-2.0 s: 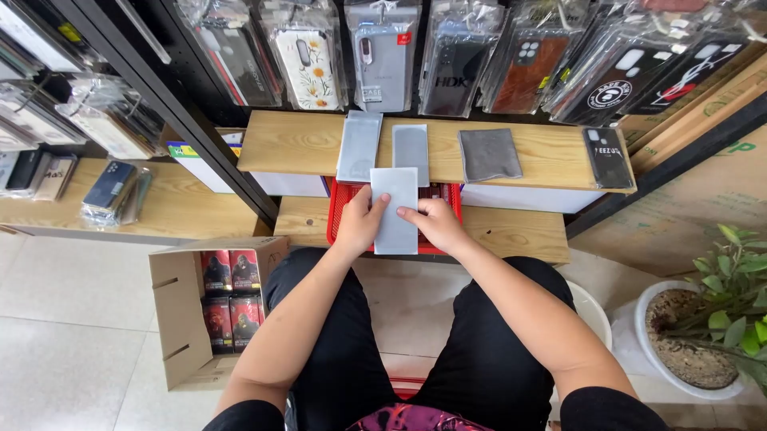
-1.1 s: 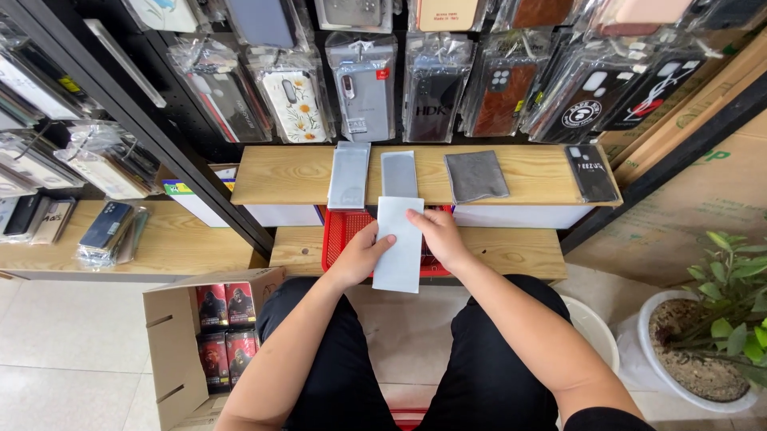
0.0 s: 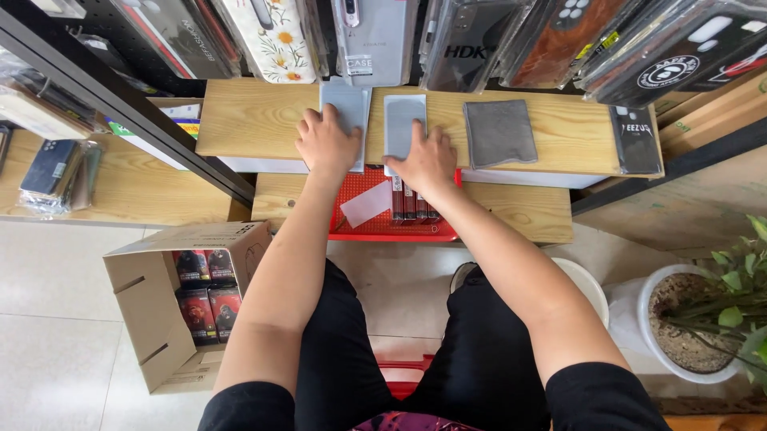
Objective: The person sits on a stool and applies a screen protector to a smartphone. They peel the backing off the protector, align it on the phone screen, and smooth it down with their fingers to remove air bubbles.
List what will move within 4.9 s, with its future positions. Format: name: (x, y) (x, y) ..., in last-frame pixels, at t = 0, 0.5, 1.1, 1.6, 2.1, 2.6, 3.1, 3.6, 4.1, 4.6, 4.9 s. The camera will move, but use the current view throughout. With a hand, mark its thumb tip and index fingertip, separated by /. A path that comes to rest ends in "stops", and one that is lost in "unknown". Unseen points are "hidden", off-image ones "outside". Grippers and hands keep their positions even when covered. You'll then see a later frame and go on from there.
white protector sleeve: (404, 129) (407, 132) (411, 140) (398, 234) (390, 285) (392, 322) (387, 350) (385, 345) (389, 341) (394, 343) (391, 337)
left hand: (356, 131)/(335, 119) (368, 143)/(339, 119) (380, 123)/(368, 112) (360, 180)/(438, 200) (360, 252)/(428, 261) (358, 294)/(414, 270) (346, 314)/(417, 297) (347, 312)/(414, 309) (355, 316)/(424, 324) (366, 314)/(427, 324) (367, 316)/(426, 325)
right hand: (387, 160)/(417, 123) (396, 161)/(431, 128) (415, 157)/(416, 160) (383, 267)/(392, 294) (385, 322)/(407, 337) (387, 356)/(399, 371) (393, 380)/(407, 404) (396, 371)/(407, 403) (398, 368)/(406, 397) (398, 368)/(401, 389) (405, 358)/(397, 364)

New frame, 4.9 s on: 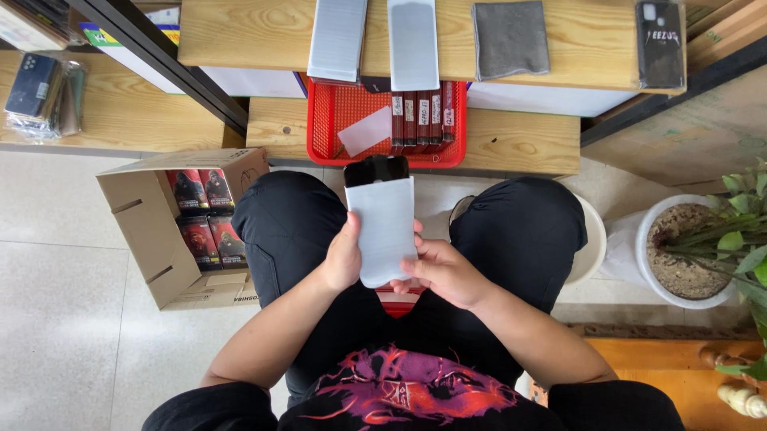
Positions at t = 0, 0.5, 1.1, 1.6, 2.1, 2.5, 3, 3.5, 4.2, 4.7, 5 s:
white protector sleeve: (383, 232) (383, 240) (393, 261) (408, 208) (425, 196) (405, 219) (401, 255) (391, 231) (373, 33) (360, 44) (342, 36)
black glass screen protector: (376, 171) (382, 172) (406, 200) (417, 121) (479, 75) (427, 133) (405, 185) (392, 160) (406, 102) (395, 110) (380, 101)
left hand: (359, 209)/(420, 224) (361, 206)/(413, 209) (376, 230)/(420, 246) (377, 161)/(453, 176) (411, 153)/(466, 176) (386, 133)/(455, 161) (374, 142)/(444, 166) (354, 107)/(428, 135) (370, 46)/(436, 76) (362, 56)/(415, 57) (341, 49)/(394, 44)
right hand: (399, 261)/(391, 268) (431, 233)/(420, 211) (441, 237)/(403, 198) (450, 100)/(397, 91) outside (484, 44)/(424, 60) (439, 92)/(392, 102) (415, 73)/(380, 79) (453, 49)/outside (429, 79)/(405, 34) (403, 123)/(374, 76)

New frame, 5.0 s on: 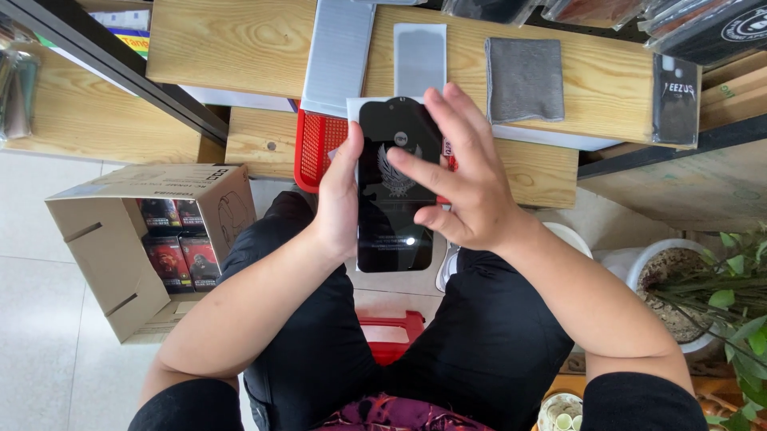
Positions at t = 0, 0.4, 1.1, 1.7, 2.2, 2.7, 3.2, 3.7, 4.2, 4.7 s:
white protector sleeve: (355, 108) (303, 88) (303, 87) (364, 117) (336, 96) (315, 93) (337, 103) (377, 128) (388, 138) (326, 97)
black glass screen protector: (395, 186) (361, 159) (361, 158) (401, 193) (381, 172) (366, 166) (383, 177) (402, 198) (406, 207) (373, 169)
left hand: (353, 123)/(417, 120) (304, 99)/(392, 113) (299, 100)/(396, 122) (365, 135)/(430, 145) (334, 114)/(416, 129) (308, 112)/(403, 134) (333, 121)/(422, 127) (374, 145)/(437, 153) (384, 160)/(434, 157) (319, 112)/(407, 129)
right hand: (424, 219)/(390, 154) (392, 292)/(345, 230) (396, 294)/(347, 246) (434, 210)/(403, 144) (403, 286)/(360, 225) (375, 310)/(330, 266) (384, 282)/(340, 234) (423, 226)/(387, 158) (439, 204)/(435, 119) (370, 301)/(326, 251)

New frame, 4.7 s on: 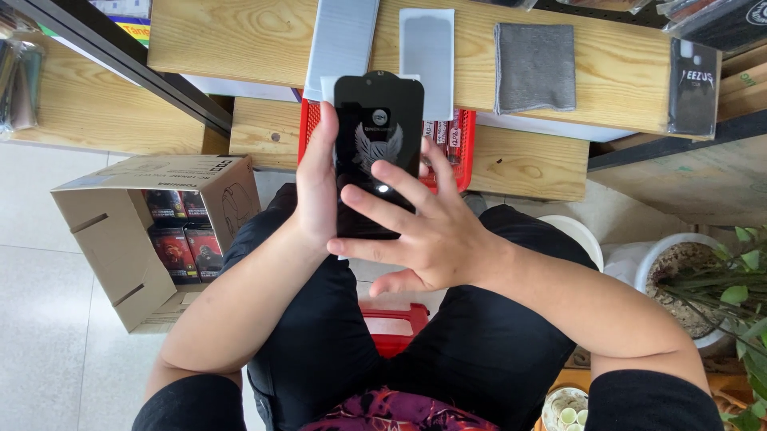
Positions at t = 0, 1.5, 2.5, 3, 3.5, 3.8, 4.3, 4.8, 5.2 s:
white protector sleeve: (328, 86) (410, 146) (369, 123) (348, 118) (302, 103) (270, 95) (394, 172) (247, 96) (251, 99)
black glass screen protector: (376, 162) (416, 211) (409, 195) (401, 189) (370, 166) (346, 149) (323, 136) (328, 140) (329, 143)
left hand: (321, 102)/(412, 120) (405, 157)/(448, 136) (372, 146)/(434, 141) (353, 140)/(425, 134) (305, 117)/(384, 96) (271, 108)/(388, 104) (244, 98)/(353, 84) (249, 99)/(350, 84) (253, 100)/(360, 94)
right hand: (373, 297)/(329, 246) (440, 205)/(430, 117) (449, 189)/(439, 103) (449, 188)/(447, 97) (436, 220)/(413, 133) (437, 239)/(400, 168) (442, 263)/(403, 193) (414, 270)/(379, 217) (403, 283)/(363, 233)

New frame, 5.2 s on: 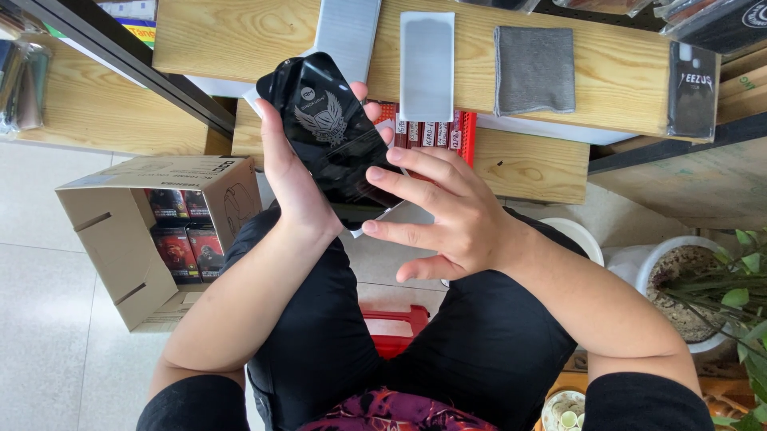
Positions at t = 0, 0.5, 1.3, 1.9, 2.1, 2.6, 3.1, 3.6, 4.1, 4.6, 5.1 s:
white protector sleeve: (253, 98) (338, 206) (328, 188) (325, 183) (325, 184) (324, 184) (326, 183) (337, 189) (334, 186) (333, 182) (342, 190)
black glass screen protector: (330, 141) (328, 138) (322, 136) (320, 134) (320, 134) (320, 134) (327, 136) (345, 145) (338, 138) (333, 138) (347, 145)
left hand: (255, 99)/(360, 94) (258, 102)/(352, 92) (250, 102)/(339, 91) (249, 104)/(335, 90) (248, 103)/(336, 88) (250, 104)/(337, 90) (257, 109)/(343, 93) (287, 122)/(366, 103) (277, 116)/(346, 92) (274, 114)/(351, 98) (293, 120)/(367, 106)
right hand: (402, 280)/(363, 231) (403, 278)/(362, 225) (402, 268)/(363, 214) (402, 266)/(365, 211) (401, 265)/(364, 214) (400, 266)/(363, 211) (396, 270)/(362, 209) (390, 274)/(369, 210) (392, 280)/(365, 218) stops

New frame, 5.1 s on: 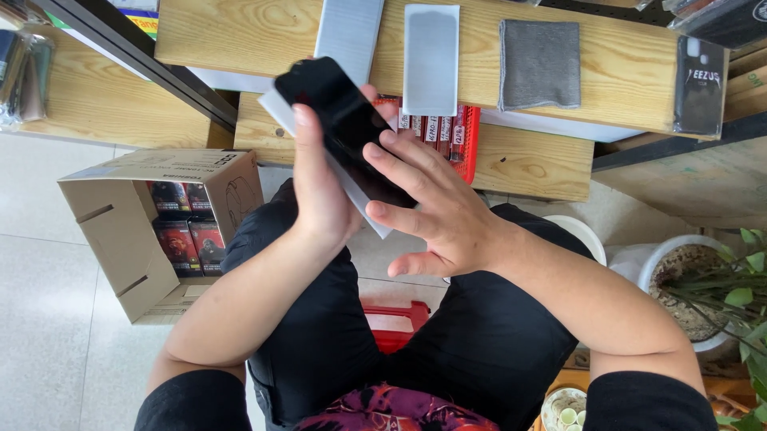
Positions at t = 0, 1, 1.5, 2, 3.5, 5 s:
white protector sleeve: (344, 182) (309, 89) (373, 122) (308, 79) (393, 146) (394, 146)
black glass screen protector: (350, 136) (365, 149) (406, 185) (361, 145) (402, 199) (403, 196)
left hand: (296, 110)/(370, 97) (309, 99)/(395, 94) (380, 139)/(437, 146) (305, 89)/(393, 97) (400, 159)/(441, 171) (404, 157)/(435, 171)
right hand: (395, 274)/(368, 211) (393, 274)/(345, 216) (444, 189)/(428, 103) (389, 299)/(337, 248) (452, 197)/(445, 106) (437, 191)/(432, 107)

